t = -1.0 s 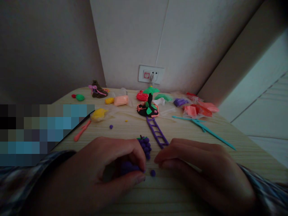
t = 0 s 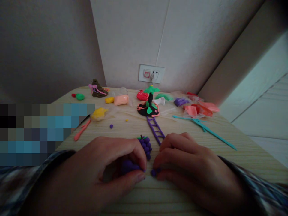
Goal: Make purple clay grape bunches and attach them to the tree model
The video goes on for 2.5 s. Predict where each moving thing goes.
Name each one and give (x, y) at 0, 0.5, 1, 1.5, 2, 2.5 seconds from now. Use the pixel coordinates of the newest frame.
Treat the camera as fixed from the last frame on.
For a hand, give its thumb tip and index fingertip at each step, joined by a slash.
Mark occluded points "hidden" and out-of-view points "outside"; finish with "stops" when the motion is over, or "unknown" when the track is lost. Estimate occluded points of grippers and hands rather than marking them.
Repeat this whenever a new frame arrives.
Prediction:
purple clay lump: (130, 167) (133, 168) (139, 168) (144, 173) (141, 176) (141, 169)
left hand: (141, 166)/(142, 172) (143, 171)/(143, 181) (148, 181)/(147, 186) (149, 196)/(150, 171) (156, 197)/(153, 180) (147, 174)/(146, 183)
right hand: (159, 162)/(155, 173) (153, 172)/(152, 167) (163, 171)/(154, 186) unknown

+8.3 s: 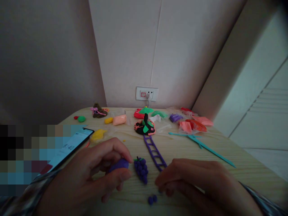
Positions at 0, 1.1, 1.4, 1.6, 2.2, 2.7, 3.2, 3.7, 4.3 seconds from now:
purple clay lump: (120, 166) (123, 172) (123, 173) (123, 173) (133, 183) (144, 210) (144, 206) (129, 185) (129, 179)
small purple clay ball: hidden (172, 196) (170, 202) (169, 205) hidden hidden hidden (166, 206) (166, 206)
left hand: (129, 170)/(129, 169) (133, 174)/(134, 173) (133, 172)/(134, 171) (134, 174)/(136, 174) (139, 178)/(138, 195) outside (153, 212)/outside (138, 185)/(151, 192) (139, 182)/(140, 187)
right hand: (163, 177)/(159, 193) (158, 193)/(170, 205) (165, 182)/(161, 200) (158, 204)/(169, 210) (161, 195)/(163, 203) outside/(153, 215) (151, 202)/outside (162, 174)/(151, 186) (158, 171)/(167, 181)

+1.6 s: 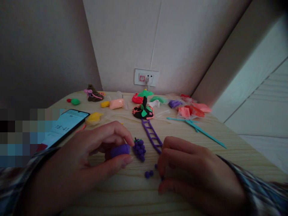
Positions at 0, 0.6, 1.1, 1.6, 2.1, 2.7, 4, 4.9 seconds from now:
purple clay lump: (120, 151) (130, 160) (140, 182) (140, 179) (126, 162) (126, 157) (125, 153) (124, 153)
left hand: (131, 152)/(133, 152) (136, 156)/(134, 170) (153, 187)/(141, 201) (149, 184)/(144, 191) (134, 162)/(148, 167) (136, 159)/(137, 164) (135, 153)/(132, 157) (130, 152)/(134, 158)
right hand: (153, 177)/(163, 181) (157, 170)/(158, 177) (137, 193)/(148, 187) (148, 175)/(156, 195) (159, 152)/(148, 163) (155, 150)/(163, 158) (165, 144)/(157, 157) (163, 163)/(164, 171)

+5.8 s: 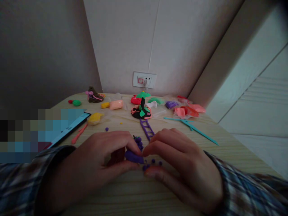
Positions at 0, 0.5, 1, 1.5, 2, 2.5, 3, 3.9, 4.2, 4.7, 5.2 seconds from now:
purple clay lump: (134, 157) (132, 168) (132, 169) (121, 151) (121, 148) (122, 149) (120, 151) (119, 150) (121, 148) (127, 150) (135, 161)
small purple clay ball: hidden hidden hidden (154, 143) hidden hidden hidden hidden hidden (149, 156) (149, 156)
left hand: (136, 160)/(135, 166) (145, 161)/(127, 174) (141, 166)/(126, 175) (127, 148)/(123, 163) (130, 147)/(124, 161) (133, 149)/(135, 156) (132, 148)/(132, 158) (132, 150)/(132, 159) (130, 148)/(131, 153) (139, 152)/(130, 162) (151, 162)/(123, 177)
right hand: (140, 166)/(144, 160) (135, 167)/(140, 174) (136, 171)/(142, 176) (153, 137)/(152, 146) (152, 146)/(153, 151) (149, 147)/(159, 155) (156, 142)/(153, 154) (150, 148)/(149, 157) (150, 150)/(145, 157) (144, 154)/(143, 154) (138, 158)/(142, 165)

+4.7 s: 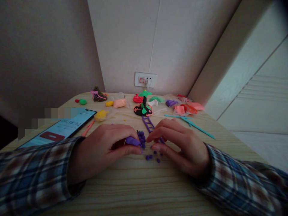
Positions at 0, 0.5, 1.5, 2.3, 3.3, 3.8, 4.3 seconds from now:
purple clay lump: (132, 142) (140, 149) (134, 140) (133, 142) stops
left hand: (142, 143)/(135, 151) (154, 149)/(129, 163) (138, 142)/(140, 146) (137, 142)/(137, 150) (137, 142)/(138, 149) (136, 143)/(135, 150) (135, 142)/(135, 150)
right hand: (148, 143)/(146, 145) (143, 145)/(145, 154) (160, 131)/(148, 140) (160, 130)/(149, 138) (161, 132)/(154, 142) (161, 134)/(151, 141) (162, 140)/(147, 146)

